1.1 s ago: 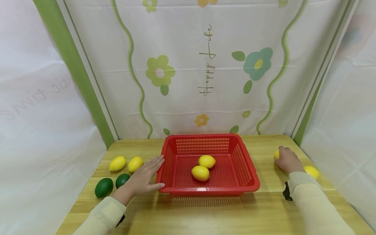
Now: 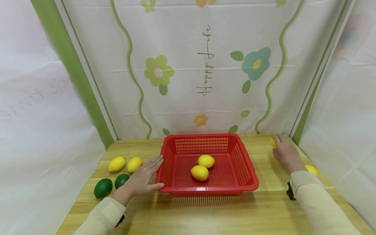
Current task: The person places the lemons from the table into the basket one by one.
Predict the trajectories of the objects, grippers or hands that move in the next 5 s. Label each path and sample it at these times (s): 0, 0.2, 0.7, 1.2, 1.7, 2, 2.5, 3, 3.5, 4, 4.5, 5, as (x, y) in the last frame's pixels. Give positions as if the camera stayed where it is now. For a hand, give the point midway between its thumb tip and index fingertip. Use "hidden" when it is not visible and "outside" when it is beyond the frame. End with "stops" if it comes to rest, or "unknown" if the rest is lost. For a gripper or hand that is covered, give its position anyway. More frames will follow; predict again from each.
yellow lemon: (276, 143) (275, 141) (273, 137) (272, 136) (268, 136) (263, 136) (254, 137) (244, 138) (232, 143) (223, 148) (220, 152) (220, 159)
right hand: (277, 144) (276, 142) (274, 137) (273, 137) (269, 137) (264, 136) (255, 137) (243, 140) (231, 144) (222, 150) (218, 156) (218, 162)

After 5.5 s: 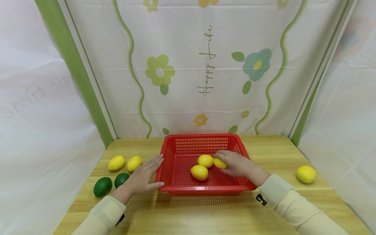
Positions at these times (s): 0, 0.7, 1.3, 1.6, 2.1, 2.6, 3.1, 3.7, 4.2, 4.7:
right hand: (218, 165) (219, 165) (221, 161) (222, 161) (225, 159) (234, 155) (248, 150) (274, 151) (291, 154) (298, 158)

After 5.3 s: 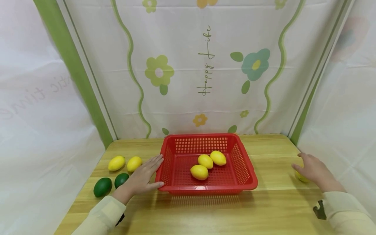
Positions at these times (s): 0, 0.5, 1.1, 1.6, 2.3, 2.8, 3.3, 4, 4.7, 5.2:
large yellow lemon: (303, 174) (303, 173) (302, 172) (302, 171) (301, 165) (301, 158) (299, 154) (297, 150) (286, 144) (274, 142)
right hand: (298, 162) (301, 165) (300, 168) (301, 168) (298, 163) (296, 154) (296, 152) (293, 147) (282, 141) (270, 138)

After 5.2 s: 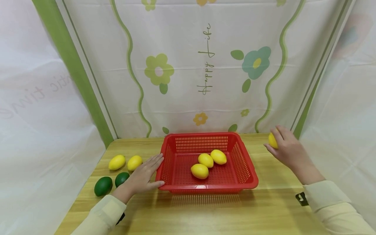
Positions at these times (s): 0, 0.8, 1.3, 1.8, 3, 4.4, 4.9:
large yellow lemon: (275, 140) (258, 141) (246, 145) (237, 150) (229, 161) (228, 169) (226, 174)
right hand: (271, 137) (252, 139) (241, 143) (231, 149) (223, 161) (225, 164) (226, 163)

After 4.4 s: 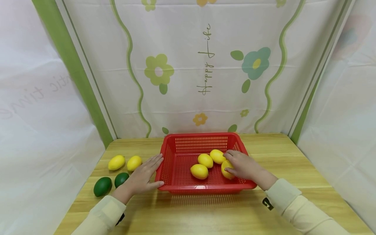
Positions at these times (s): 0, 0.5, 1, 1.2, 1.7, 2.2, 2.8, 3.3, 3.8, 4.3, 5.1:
large yellow lemon: (228, 169) (226, 174) (223, 177) stops
right hand: (225, 164) (226, 163) (226, 163) (226, 163) (227, 160) (235, 156) (242, 157) (246, 164) (247, 173) stops

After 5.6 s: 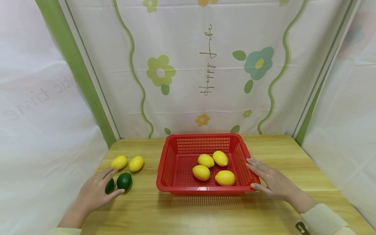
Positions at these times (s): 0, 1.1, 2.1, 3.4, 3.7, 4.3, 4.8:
dark green lemon: (107, 187) (107, 187) (108, 185) (107, 180) (108, 173) (112, 166) (118, 162)
left hand: (118, 183) (112, 187) (109, 187) (107, 179) (107, 173) (111, 168) (118, 165)

